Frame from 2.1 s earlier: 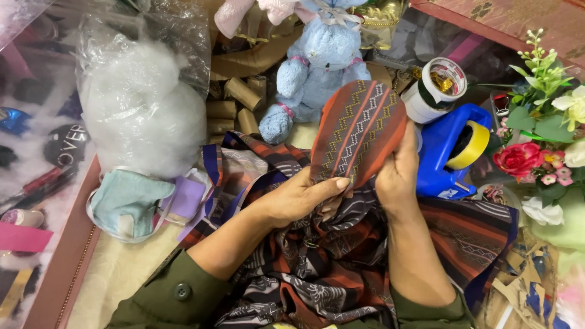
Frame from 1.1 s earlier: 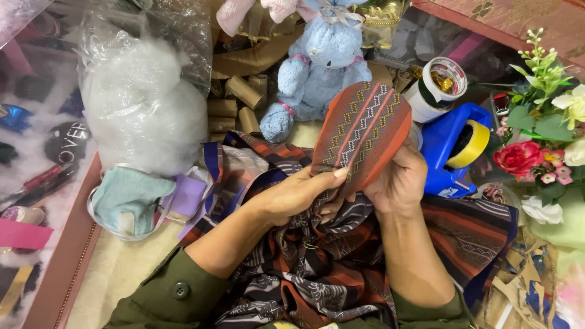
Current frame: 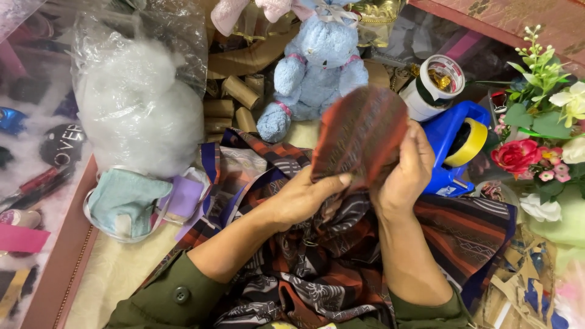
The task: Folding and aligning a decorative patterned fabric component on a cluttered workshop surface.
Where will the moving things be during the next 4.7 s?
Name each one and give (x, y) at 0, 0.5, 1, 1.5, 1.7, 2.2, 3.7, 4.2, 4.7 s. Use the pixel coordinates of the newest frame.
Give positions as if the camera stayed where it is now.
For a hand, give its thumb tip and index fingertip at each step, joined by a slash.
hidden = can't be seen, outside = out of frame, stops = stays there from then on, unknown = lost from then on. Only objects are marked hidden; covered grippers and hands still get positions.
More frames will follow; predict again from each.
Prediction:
rust and brown patterned fabric with an oval wrapped end: (359, 137) (347, 126) (358, 129) (371, 124) (371, 128) (355, 132) (290, 103) (298, 115) (297, 110)
left hand: (350, 176)/(339, 198) (350, 174)/(344, 192) (355, 200)/(345, 164) (348, 186)/(343, 152) (347, 188)/(340, 134) (368, 185)/(334, 160) (325, 146)/(323, 145) (334, 155)/(333, 157) (332, 155)/(332, 152)
right hand: (412, 127)/(391, 135) (356, 145)/(353, 124) (371, 143)/(369, 117) (385, 145)/(385, 119) (383, 148)/(384, 121) (367, 146)/(370, 122) (292, 203)/(303, 179) (314, 217)/(311, 218) (321, 198)/(329, 202)

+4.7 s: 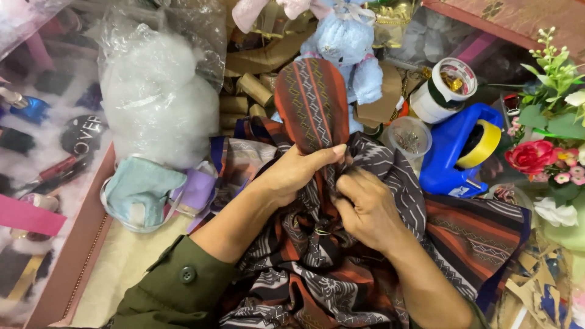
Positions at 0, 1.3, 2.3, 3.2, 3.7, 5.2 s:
rust and brown patterned fabric with an oval wrapped end: (312, 106) (353, 129) (359, 131) (364, 146) (390, 151) (391, 147)
left hand: (345, 150)/(345, 148) (356, 183)/(344, 191) (354, 183)/(349, 187) (355, 199)/(353, 203) (375, 205)/(369, 207) (368, 199)/(364, 201)
right hand: (333, 194)/(340, 198) (348, 161)/(343, 137) (375, 136)/(381, 128) (382, 147)/(379, 120) (413, 139)/(423, 126) (419, 123)/(427, 113)

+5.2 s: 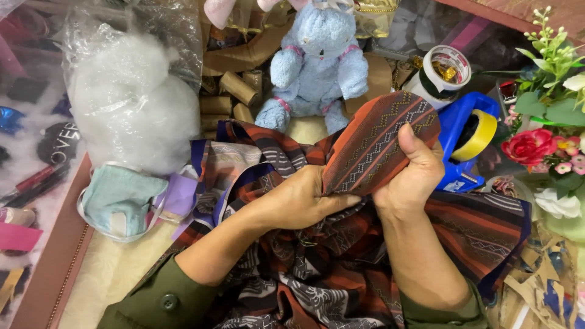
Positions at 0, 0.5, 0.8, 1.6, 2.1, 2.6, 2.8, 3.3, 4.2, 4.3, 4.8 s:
rust and brown patterned fabric with an oval wrapped end: (379, 143) (373, 149) (371, 146) (362, 134) (350, 135) (345, 134) (336, 128) (335, 127) (331, 124) stops
left hand: (356, 200)/(353, 201) (355, 194)/(342, 205) (354, 198)/(345, 204) (352, 183)/(335, 204) (344, 183)/(328, 202) (333, 179)/(325, 193) (333, 176)/(323, 193) (332, 179)/(310, 197) (332, 171)/(322, 191) (333, 173)/(323, 191) (335, 178)/(324, 192)
right hand: (407, 117)/(416, 106) (393, 124)/(399, 117) (421, 128)/(390, 90) (339, 155)/(344, 122) (336, 178)/(318, 177) (314, 169)/(301, 185) (340, 188)/(355, 193) (443, 216)/(443, 209) (381, 168)/(371, 153) (357, 164)/(356, 155) (322, 179)/(327, 152)

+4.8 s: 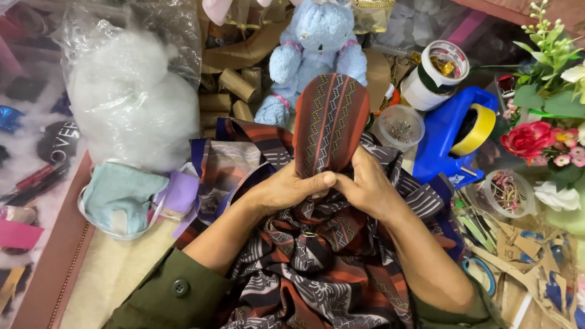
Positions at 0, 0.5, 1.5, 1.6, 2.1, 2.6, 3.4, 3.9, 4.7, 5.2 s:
rust and brown patterned fabric with an oval wrapped end: (330, 124) (332, 124) (344, 144) (344, 142) (344, 142) (340, 142) (361, 145) (359, 151) (345, 133) (353, 137)
left hand: (336, 176)/(325, 190) (338, 168)/(330, 192) (347, 190)/(338, 213) (347, 188)/(337, 211) (346, 189)/(337, 211) (341, 187)/(334, 202) (356, 191)/(346, 203) (360, 194)/(344, 203) (345, 183)/(338, 188) (362, 191)/(341, 199)
right hand: (323, 177)/(328, 151) (376, 142)/(358, 125) (362, 154)/(360, 135) (363, 152)/(360, 135) (363, 144)/(360, 131) (359, 137)/(361, 125) (385, 140)/(394, 124) (385, 140)/(397, 128) (381, 131)/(375, 101) (354, 148)/(357, 129)

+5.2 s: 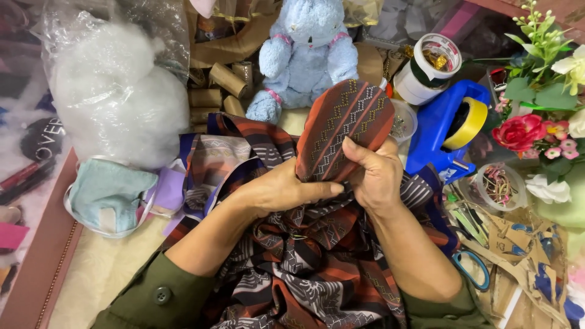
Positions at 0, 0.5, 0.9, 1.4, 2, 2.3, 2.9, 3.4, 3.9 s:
rust and brown patterned fabric with an oval wrapped end: (345, 131) (347, 130) (283, 83) (283, 92) (272, 84) (283, 93) (284, 93) (311, 114) (308, 111)
left hand: (354, 184)/(333, 193) (344, 180)/(335, 189) (315, 134)/(310, 138) (317, 139)/(314, 149) (310, 138)/(305, 141) (319, 140)/(315, 147) (322, 162)/(329, 140) (329, 187)/(340, 158) (329, 171)/(325, 184)
right hand: (346, 142)/(349, 123) (353, 135)/(346, 127) (326, 175)/(322, 181) (290, 210)/(290, 209) (300, 183)/(319, 170) (301, 202)/(300, 204) (329, 142)/(322, 132) (352, 144)/(332, 135) (383, 134)/(352, 126)

